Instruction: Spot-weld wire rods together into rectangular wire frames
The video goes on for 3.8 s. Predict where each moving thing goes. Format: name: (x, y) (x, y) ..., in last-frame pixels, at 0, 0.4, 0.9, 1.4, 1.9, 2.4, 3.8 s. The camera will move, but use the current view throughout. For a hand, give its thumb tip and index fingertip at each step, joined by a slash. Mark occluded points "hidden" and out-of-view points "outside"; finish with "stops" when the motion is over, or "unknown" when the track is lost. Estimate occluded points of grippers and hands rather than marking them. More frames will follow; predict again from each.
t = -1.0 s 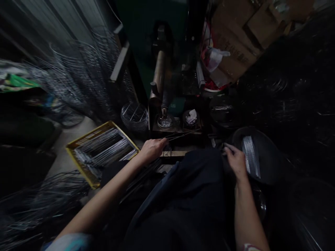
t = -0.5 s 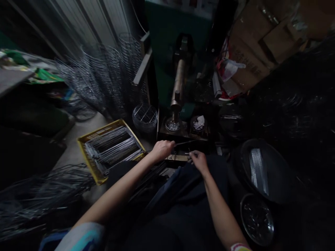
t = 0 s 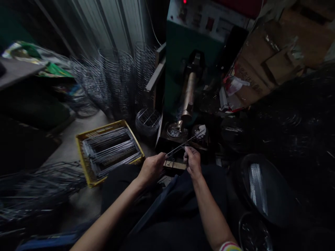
rectangular wire frame: (183, 144) (179, 142) (179, 136) (177, 136) (177, 135) (182, 131) hidden
small metal piece: (185, 147) (183, 143) (181, 139) (181, 135) (181, 135) hidden hidden
left hand: (166, 158)/(164, 162) (163, 156)/(162, 160) (161, 153)/(161, 158) (161, 150)/(161, 154) (162, 148)/(160, 153) (166, 140)/(164, 146) (83, 173)/(82, 175)
right hand: (186, 147)/(186, 151) (183, 143)/(184, 147) (182, 139)/(183, 144) (180, 136)/(183, 141) (182, 135)/(183, 140) (186, 131)/(185, 136) (190, 171)/(191, 170)

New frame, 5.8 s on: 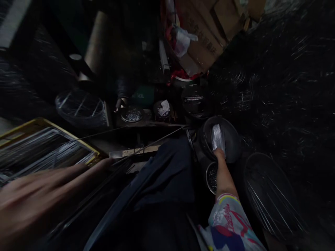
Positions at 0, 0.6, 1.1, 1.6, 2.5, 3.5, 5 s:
rectangular wire frame: hidden (125, 188) (96, 183) (114, 173) (122, 171) (124, 170) (95, 85)
straight wire rod: hidden (214, 144) (177, 137) (130, 160) (129, 167) (128, 168) (95, 81)
right hand: (213, 150)/(215, 151) (214, 144)/(215, 141) (180, 164)/(179, 144) (141, 199)/(128, 177) (140, 207)/(128, 185) (145, 211)/(126, 191) (124, 114)/(121, 100)

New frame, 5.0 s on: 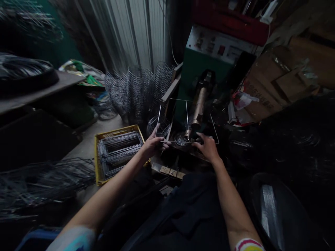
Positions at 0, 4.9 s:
rectangular wire frame: (187, 122) (180, 157)
left hand: (164, 139)/(162, 127) (170, 165)/(169, 170)
right hand: (193, 143)/(195, 133) (237, 200)/(236, 202)

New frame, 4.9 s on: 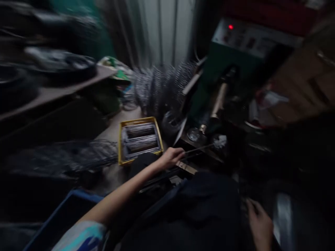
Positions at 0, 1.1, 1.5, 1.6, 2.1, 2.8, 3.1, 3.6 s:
rectangular wire frame: (196, 149) (203, 143) (203, 140) (203, 140) (202, 138) (199, 137) (202, 136) (209, 132)
small metal piece: hidden (201, 147) (202, 145) (203, 145) (204, 142) (205, 138) (205, 138) hidden
left hand: (186, 154)/(184, 160) (185, 155)/(185, 159) (185, 153)/(186, 156) (186, 153)/(186, 156) (187, 151)/(188, 153) (188, 147)/(189, 151) (189, 147)/(189, 150) (193, 142)/(192, 146)
right hand: (250, 202)/(249, 204) (203, 147)/(202, 151) (203, 144)/(202, 149) (204, 144)/(203, 148) (205, 141)/(205, 146) (205, 138)/(206, 143) (206, 138)/(204, 140) (210, 136)/(211, 141)

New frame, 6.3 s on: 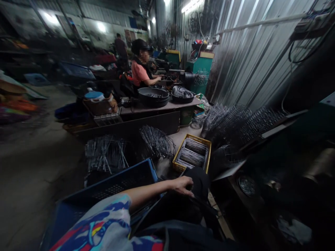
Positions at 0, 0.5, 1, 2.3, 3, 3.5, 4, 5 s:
rectangular wire frame: hidden hidden hidden hidden hidden (232, 222) (232, 225) (244, 237)
left hand: (192, 199)/(189, 191) (194, 182)/(189, 184) (194, 202)/(191, 202) unknown

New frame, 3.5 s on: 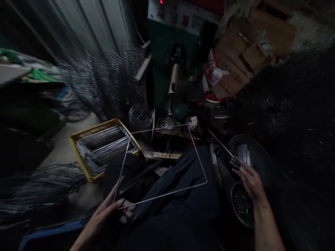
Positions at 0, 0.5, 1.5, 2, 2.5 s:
rectangular wire frame: (161, 162) (161, 164) (170, 161) (171, 157) (172, 153)
straight wire rod: (224, 146) (191, 155) (185, 156) (173, 156) (175, 152)
left hand: (127, 200)/(121, 182) (126, 201)/(124, 180) (134, 195)/(133, 176) (136, 193)/(134, 173) (138, 187)/(139, 168)
right hand: (239, 168)/(235, 159) (195, 194)/(191, 168) (180, 186)/(180, 164) (178, 193)/(171, 168) (184, 187)/(172, 166)

